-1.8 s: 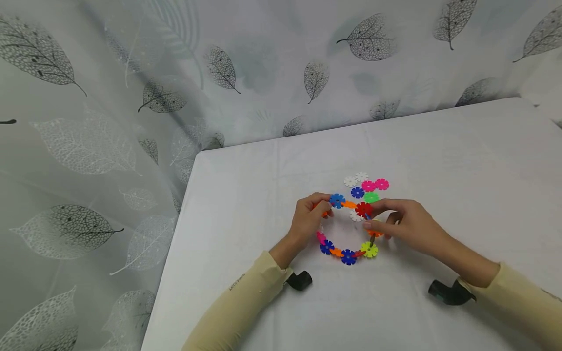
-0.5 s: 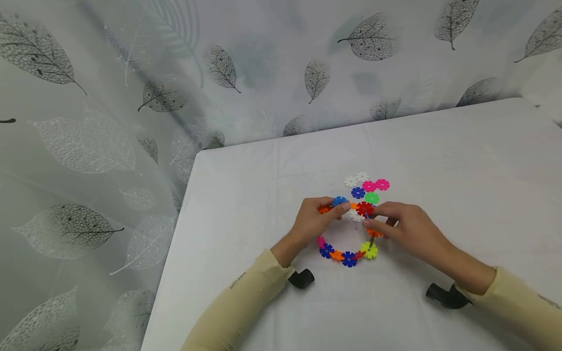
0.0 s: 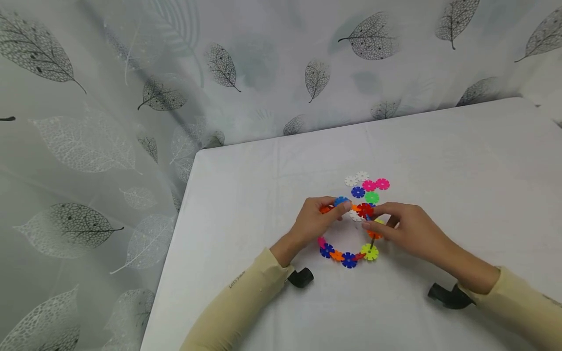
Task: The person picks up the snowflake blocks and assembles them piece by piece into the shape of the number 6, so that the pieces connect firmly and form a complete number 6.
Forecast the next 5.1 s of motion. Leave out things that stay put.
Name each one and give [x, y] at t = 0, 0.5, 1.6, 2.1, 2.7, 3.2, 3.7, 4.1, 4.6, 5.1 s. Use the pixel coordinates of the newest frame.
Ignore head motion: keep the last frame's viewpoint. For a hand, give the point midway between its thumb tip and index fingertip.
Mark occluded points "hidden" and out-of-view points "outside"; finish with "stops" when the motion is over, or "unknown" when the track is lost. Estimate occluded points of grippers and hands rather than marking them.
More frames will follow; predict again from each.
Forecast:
multicolored snowflake block ring: [349, 232] [353, 235] [344, 251] [337, 253] [338, 252] [338, 252] [339, 250] [339, 248] stops
yellow snowflake block: [378, 222] [378, 222] [378, 222] [378, 222] [378, 222] [375, 225] [376, 227] [376, 221] [358, 206] [348, 208]
left hand: [353, 207] [342, 200] [333, 229] [321, 219] [317, 233] [321, 238] [324, 230] [326, 224] [330, 218] [335, 216]
right hand: [368, 224] [377, 225] [378, 267] [374, 267] [387, 212] [381, 226] [380, 228] [380, 219] [361, 204] [352, 205]

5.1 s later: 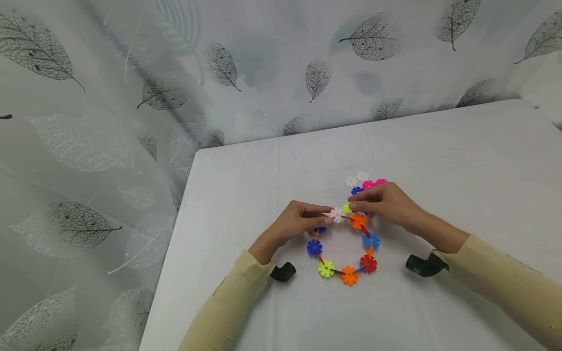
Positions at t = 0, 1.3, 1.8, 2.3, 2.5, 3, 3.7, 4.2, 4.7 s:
dark blue snowflake block: [370, 210] [370, 210] [370, 210] [370, 210] [370, 210] [370, 209] [371, 211] [370, 209] [355, 204]
right hand: [352, 205] [351, 210] [352, 204] [377, 178] [378, 188] [374, 206] [373, 213] [372, 210] [360, 203]

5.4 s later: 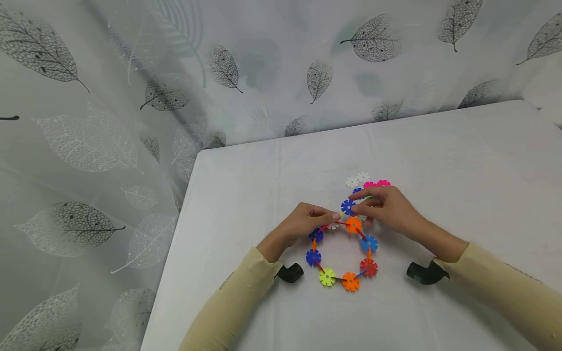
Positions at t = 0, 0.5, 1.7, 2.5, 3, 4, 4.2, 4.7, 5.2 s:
multicolored snowflake block ring: [341, 253] [341, 254] [348, 260] stops
pink snowflake block: [384, 183] [384, 183] [384, 183] [384, 183] [384, 183] [371, 195] [367, 199] [360, 208] [357, 207]
right hand: [354, 205] [352, 207] [352, 211] [397, 162] [392, 182] [373, 196] [369, 199] [363, 207] [360, 206]

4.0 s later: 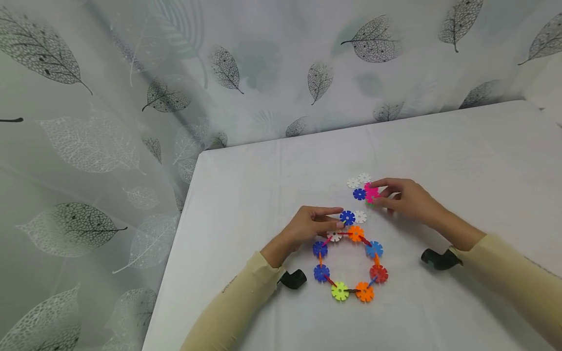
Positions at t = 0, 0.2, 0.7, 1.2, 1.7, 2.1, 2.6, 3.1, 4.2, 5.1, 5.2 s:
pink snowflake block: [371, 195] [367, 200] [360, 208] [357, 207] [356, 208] [353, 210] [353, 213] [352, 210] [346, 212] stops
right hand: [374, 196] [369, 199] [364, 208] [360, 207] [357, 208] [357, 207] [356, 210] [356, 207] [381, 179] [378, 199] [378, 200]

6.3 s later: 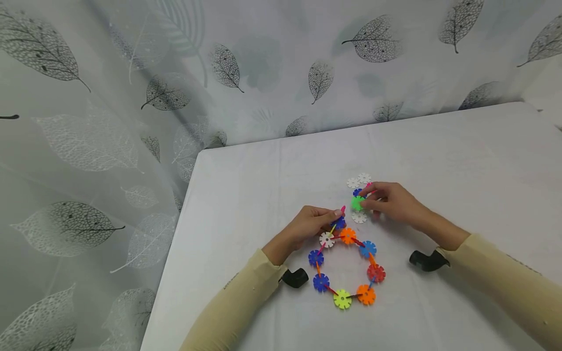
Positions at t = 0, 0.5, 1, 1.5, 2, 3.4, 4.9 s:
green snowflake block: [357, 204] [353, 201] [350, 202] [349, 203] [347, 206] [344, 211] [338, 211]
right hand: [363, 201] [358, 200] [356, 201] [355, 202] [353, 207] [367, 183] [361, 218]

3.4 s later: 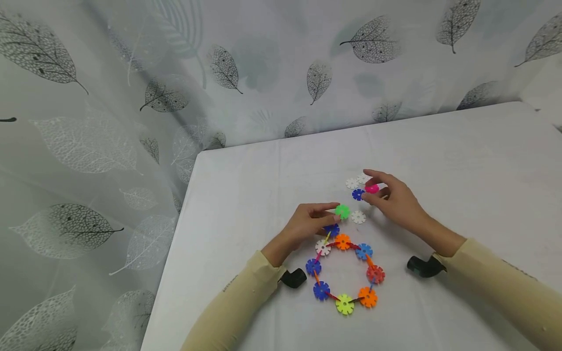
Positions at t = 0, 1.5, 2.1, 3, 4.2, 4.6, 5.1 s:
white snowflake block: [357, 216] [356, 217] [352, 215] [350, 209] stops
right hand: [366, 184] [360, 219] [359, 216] [358, 210] [348, 209] [351, 209] [362, 188]

